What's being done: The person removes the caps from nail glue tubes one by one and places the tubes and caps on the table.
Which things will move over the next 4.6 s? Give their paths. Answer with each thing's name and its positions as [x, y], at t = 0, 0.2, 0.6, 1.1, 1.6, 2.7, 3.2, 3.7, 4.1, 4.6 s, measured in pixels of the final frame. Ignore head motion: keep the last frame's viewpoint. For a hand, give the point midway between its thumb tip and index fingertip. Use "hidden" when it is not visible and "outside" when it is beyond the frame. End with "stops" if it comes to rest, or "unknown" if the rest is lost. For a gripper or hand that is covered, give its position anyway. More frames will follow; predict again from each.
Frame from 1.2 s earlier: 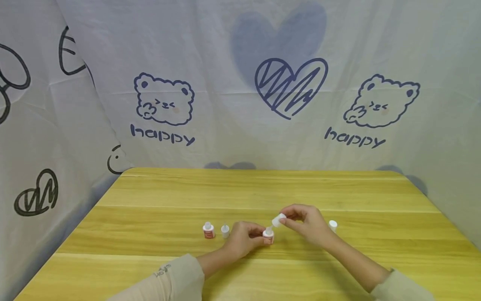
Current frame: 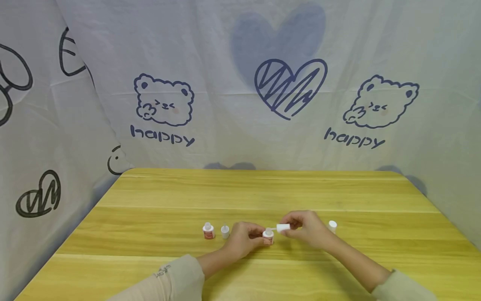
white glue cap with brush: [283, 227] [284, 230] [284, 233] [282, 235] [279, 236] [283, 238] stops
left hand: [267, 233] [268, 233] [268, 234] [268, 233] [268, 233] [268, 233] [268, 233] [269, 231] [272, 220] [286, 212]
right hand: [277, 226] [277, 228] [277, 231] [277, 233] [275, 233] [279, 236] [280, 235] [289, 228] [297, 215] [311, 206]

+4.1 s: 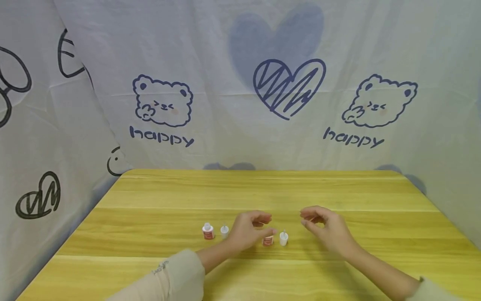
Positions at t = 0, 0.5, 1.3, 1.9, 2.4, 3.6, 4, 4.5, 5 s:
left hand: [272, 220] [285, 212] [314, 219] [321, 232] [322, 236] [324, 230] stops
right hand: [296, 215] [310, 206] [323, 211] [323, 216] [323, 219] stops

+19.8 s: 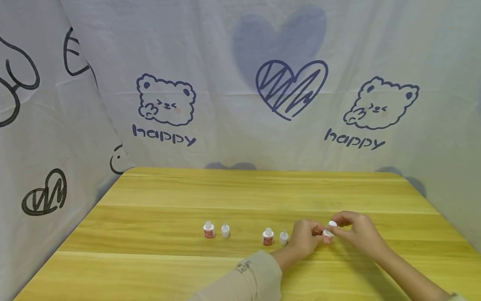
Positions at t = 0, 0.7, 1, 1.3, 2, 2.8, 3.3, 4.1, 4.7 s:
white glue cap with brush: [331, 226] [331, 226] [331, 226] [332, 226] [332, 226] [334, 221] [336, 219] [342, 222] [345, 226]
right hand: [321, 222] [322, 223] [322, 222] [323, 221] [322, 224] [324, 217] [327, 216] [335, 217] [338, 222]

